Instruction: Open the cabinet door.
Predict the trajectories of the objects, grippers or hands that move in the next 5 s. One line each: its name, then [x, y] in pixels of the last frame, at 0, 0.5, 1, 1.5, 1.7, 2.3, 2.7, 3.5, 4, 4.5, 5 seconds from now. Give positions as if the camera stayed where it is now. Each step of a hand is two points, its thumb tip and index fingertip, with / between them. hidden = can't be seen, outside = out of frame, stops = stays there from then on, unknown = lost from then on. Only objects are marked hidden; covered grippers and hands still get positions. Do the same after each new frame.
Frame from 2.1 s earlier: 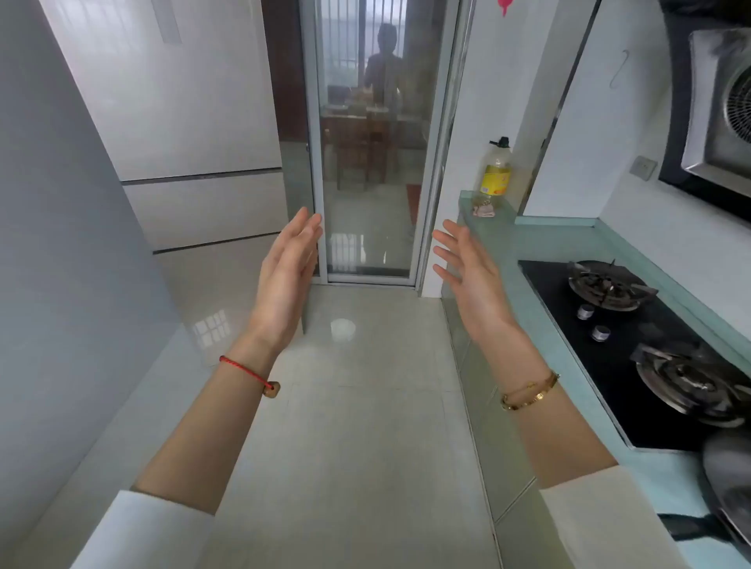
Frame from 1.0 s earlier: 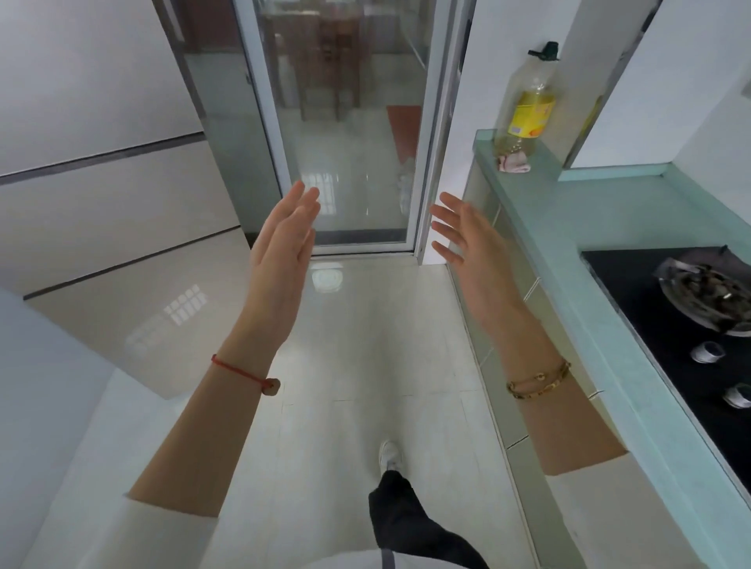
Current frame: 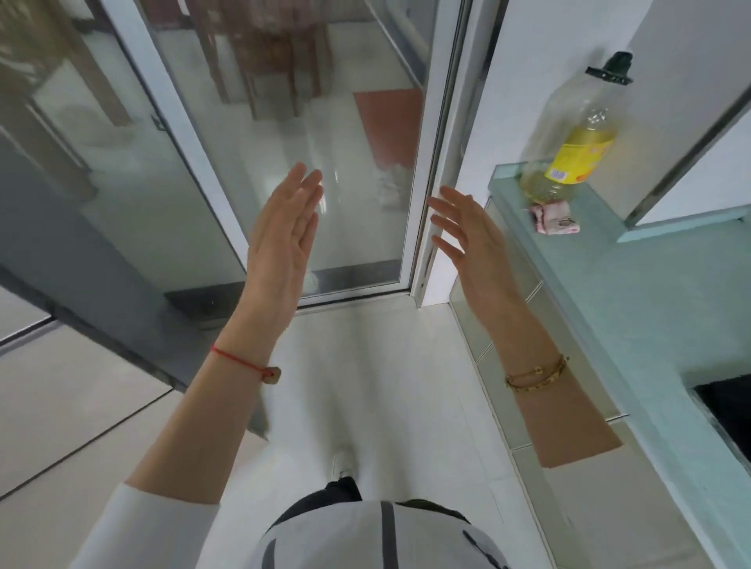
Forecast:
pale green left-hinged cabinet door: [475, 296] [475, 296] [475, 296] [475, 296] [475, 296] [475, 296] [475, 296] [477, 289] [447, 269] [435, 251] [427, 247]
left hand: [296, 193]/[304, 167] [397, 113]/[409, 103] [479, 113]/[492, 104] [511, 162]/[524, 165] [512, 198]/[523, 201] [525, 265]/[532, 259] [529, 268]/[541, 264] [461, 268]/[474, 259] [416, 266]/[414, 240] [397, 249]/[393, 222] [397, 243]/[392, 216]
right hand: [464, 200]/[439, 190] [504, 144]/[491, 140] [571, 139]/[559, 135] [579, 197]/[576, 193] [568, 230]/[565, 226] [534, 290]/[539, 285] [538, 294]/[550, 287] [474, 269]/[474, 263] [416, 238]/[421, 234] [394, 218]/[400, 207] [396, 216]/[400, 198]

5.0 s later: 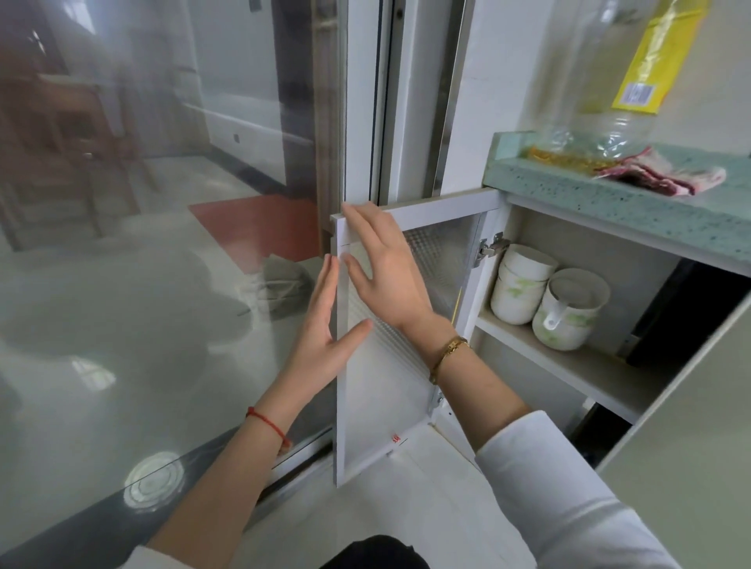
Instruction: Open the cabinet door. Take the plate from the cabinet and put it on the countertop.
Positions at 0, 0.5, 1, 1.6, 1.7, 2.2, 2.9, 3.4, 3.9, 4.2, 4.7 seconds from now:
pale green left-hinged cabinet door: [401, 328] [420, 322] stops
pale green right-hinged cabinet door: [692, 458] [692, 458] [692, 458] outside outside outside hidden hidden hidden hidden hidden
left hand: [371, 320]/[338, 257] [419, 321]/[422, 275] [737, 364]/[704, 306] [728, 365]/[745, 355] [746, 397]/outside outside unknown
right hand: [350, 252]/[350, 206] [489, 276]/[490, 252] outside outside outside outside unknown

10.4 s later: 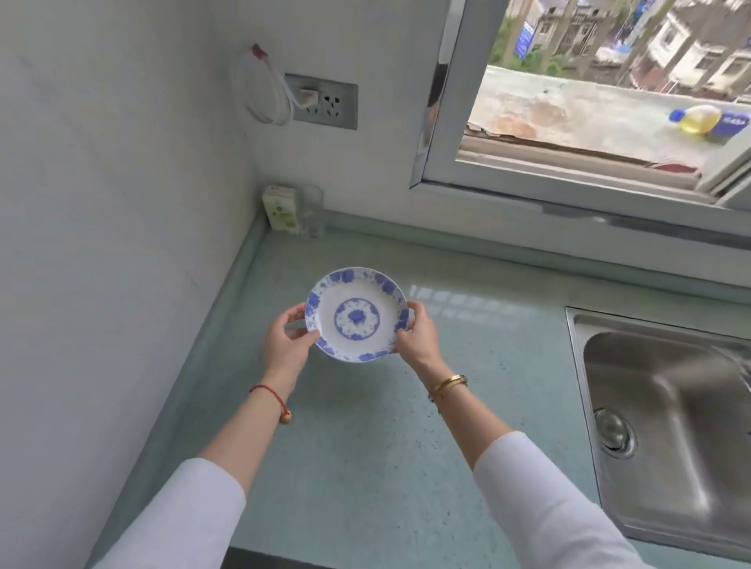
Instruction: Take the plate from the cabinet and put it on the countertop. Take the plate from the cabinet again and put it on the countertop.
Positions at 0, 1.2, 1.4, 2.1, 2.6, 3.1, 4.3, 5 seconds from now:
left hand: [320, 334]/[308, 309] [318, 321]/[308, 295] [315, 321]/[296, 298] outside/[231, 535] unknown
right hand: [401, 336]/[401, 306] [392, 326]/[395, 298] [398, 316]/[406, 296] [368, 440]/[353, 416] outside unknown

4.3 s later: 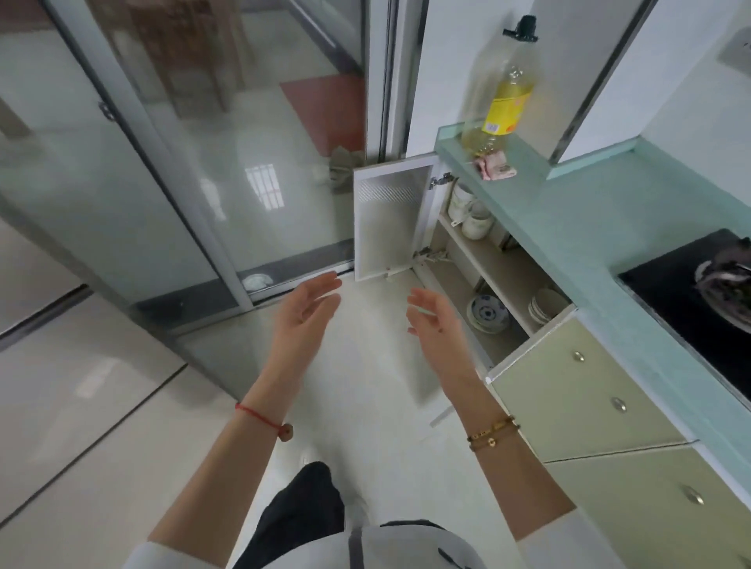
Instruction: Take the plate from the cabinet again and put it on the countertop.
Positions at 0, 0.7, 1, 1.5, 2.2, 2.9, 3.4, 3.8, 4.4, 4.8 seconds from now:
blue and white floral plate: [488, 312] [488, 312] [488, 312] [488, 312] [486, 308] [484, 309] [469, 304] [469, 277] [556, 236] [630, 363]
left hand: [335, 297]/[336, 277] [407, 204]/[414, 198] [439, 206]/[447, 201] [461, 250]/[467, 249] [474, 302]/[480, 300] [473, 304]/[480, 299] [456, 296]/[460, 290] [449, 268]/[461, 259] [536, 208]/[562, 203] [617, 311]/[660, 317]
right hand: [411, 310]/[412, 292] [459, 245]/[466, 244] [487, 249]/[491, 250] [484, 292]/[485, 295] [491, 325]/[493, 325] [488, 326]/[496, 324] [474, 322]/[481, 320] [473, 300]/[483, 296] [544, 269]/[565, 275] [594, 410]/[625, 428]

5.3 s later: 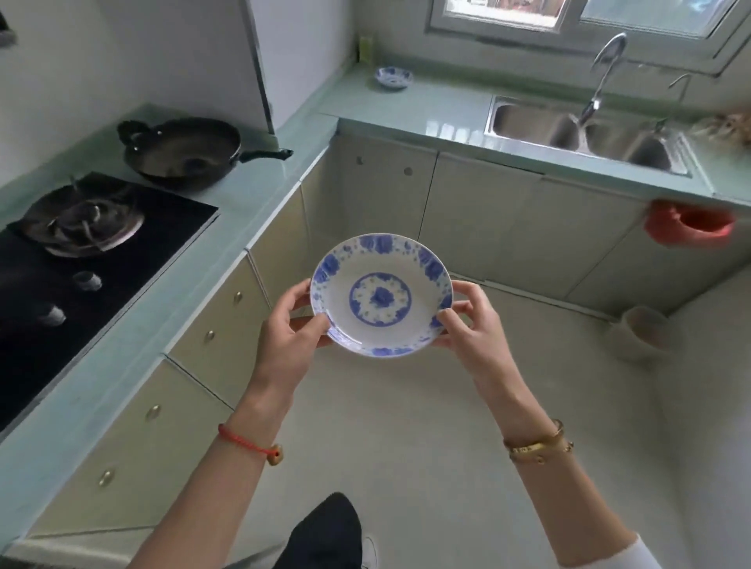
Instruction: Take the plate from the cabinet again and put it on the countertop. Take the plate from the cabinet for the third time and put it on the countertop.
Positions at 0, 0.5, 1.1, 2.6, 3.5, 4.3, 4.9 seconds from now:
blue and white floral plate: [381, 296] [467, 154] [490, 80] [446, 78] [446, 78] [462, 32] hidden
left hand: [325, 317]/[321, 279] [425, 167]/[428, 142] [458, 90]/[459, 72] [433, 84]/[427, 79] [431, 79]/[418, 80] [395, 44]/[390, 40] [423, 117]/[409, 115]
right hand: [442, 313]/[440, 288] [508, 175]/[508, 161] [517, 95]/[518, 85] [462, 84]/[464, 82] [461, 77]/[466, 79] [424, 43]/[418, 43] [407, 92]/[397, 98]

